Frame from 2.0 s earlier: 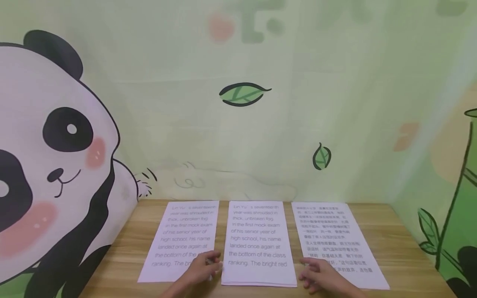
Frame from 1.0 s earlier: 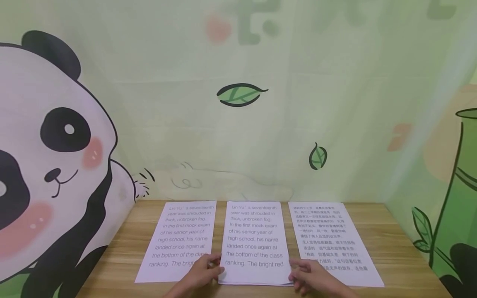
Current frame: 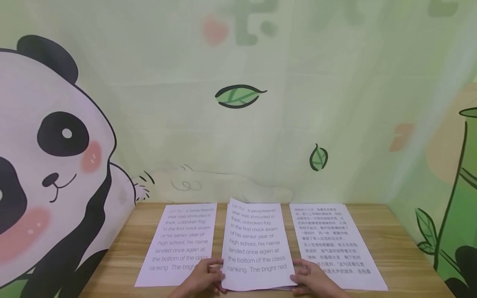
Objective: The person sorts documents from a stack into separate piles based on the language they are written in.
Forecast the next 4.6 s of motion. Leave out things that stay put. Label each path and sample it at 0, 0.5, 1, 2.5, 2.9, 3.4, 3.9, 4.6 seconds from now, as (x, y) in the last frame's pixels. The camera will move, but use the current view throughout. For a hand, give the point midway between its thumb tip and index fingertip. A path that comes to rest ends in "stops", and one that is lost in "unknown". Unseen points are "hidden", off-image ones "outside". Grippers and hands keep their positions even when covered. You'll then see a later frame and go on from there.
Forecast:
white sheet with English text: (257, 242) (252, 240) (239, 235) (184, 243) stops
left hand: (223, 260) (218, 260) (205, 259) (151, 259) (149, 256) (170, 249) (212, 259) (221, 262)
right hand: (285, 260) (282, 262) (269, 260) (211, 256) (210, 255) (226, 253) (263, 249) (286, 256)

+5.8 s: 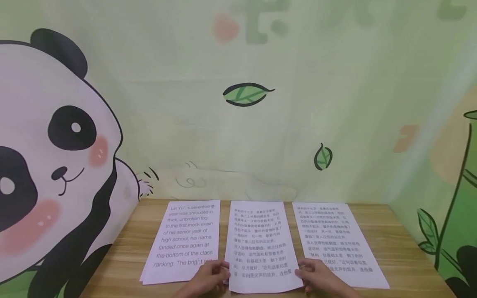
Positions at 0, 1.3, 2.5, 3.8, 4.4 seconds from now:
white sheet with Chinese text: (262, 244) (264, 237) (291, 234) (331, 243) (334, 241)
left hand: (229, 262) (230, 264) (257, 259) (301, 255) (302, 251)
right hand: (288, 259) (295, 260) (322, 257) (361, 257) (367, 257)

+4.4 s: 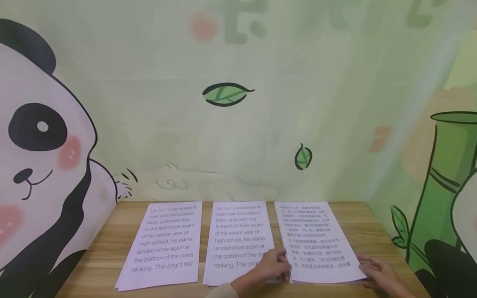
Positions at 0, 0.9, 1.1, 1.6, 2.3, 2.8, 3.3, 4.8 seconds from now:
white sheet with English text: (241, 240) (241, 240) (241, 240) (241, 240) (241, 240) (238, 241) (240, 240) (215, 233)
left hand: (283, 250) (251, 247) (241, 247) (210, 249) (204, 257) (207, 253) (210, 259) (183, 256)
right hand: (345, 253) (336, 256) (323, 255) (291, 255) (272, 261) (270, 260) (268, 260) (247, 258)

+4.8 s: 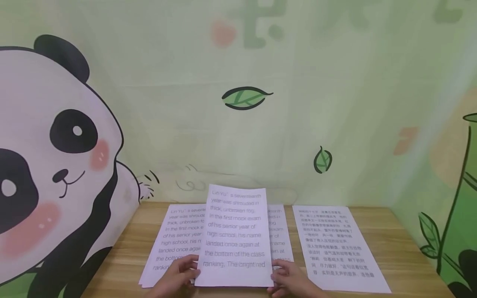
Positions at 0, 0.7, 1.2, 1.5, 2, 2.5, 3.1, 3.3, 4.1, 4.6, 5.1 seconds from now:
white sheet with English text: (236, 234) (201, 238) (184, 242) (180, 241) stops
white sheet with English text: (279, 240) (279, 240) (279, 240) (279, 240) (279, 240) (279, 240) (279, 240) (279, 240) (257, 248) (256, 245) (258, 244)
left hand: (202, 256) (170, 257) (156, 260) (151, 258) (151, 255) (196, 261) (223, 265) (224, 264) (226, 256) (228, 259) (227, 264)
right hand: (265, 261) (232, 261) (216, 260) (213, 259) (222, 257) (257, 253) (285, 257) (288, 258) (286, 256) (285, 259) (285, 262)

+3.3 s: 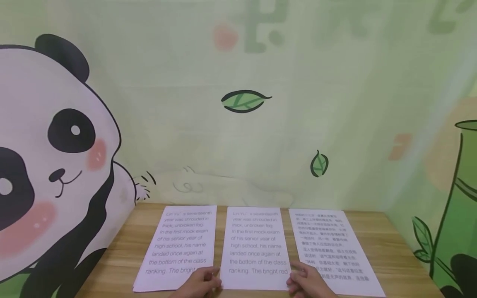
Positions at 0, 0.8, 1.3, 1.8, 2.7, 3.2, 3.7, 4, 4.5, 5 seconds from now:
white sheet with English text: (255, 246) (256, 249) (255, 249) (256, 249) (257, 244) (252, 237) (242, 235) (232, 234) (210, 231) (193, 240)
left hand: (220, 266) (222, 258) (224, 261) (223, 266) (221, 263) (215, 257) (205, 255) (196, 254) (175, 253) (158, 261)
right hand: (284, 260) (282, 259) (280, 262) (281, 264) (285, 265) (281, 261) (270, 260) (262, 256) (241, 252) (222, 257)

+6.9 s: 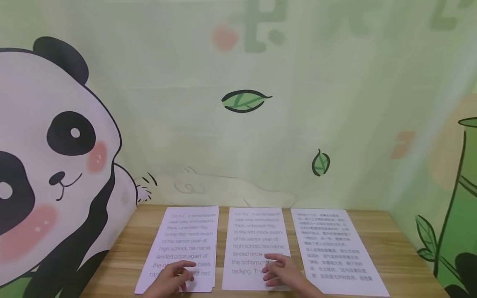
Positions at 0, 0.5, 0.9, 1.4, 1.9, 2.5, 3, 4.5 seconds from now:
white sheet with English text: (257, 246) (257, 246) (257, 246) (258, 249) (263, 248) (260, 247) (261, 252) (245, 235)
left hand: (195, 260) (220, 267) (224, 266) (226, 262) (228, 261) (226, 262) (227, 261) (208, 250)
right hand: (262, 252) (283, 256) (283, 257) (285, 254) (282, 256) (284, 257) (277, 271) (273, 256)

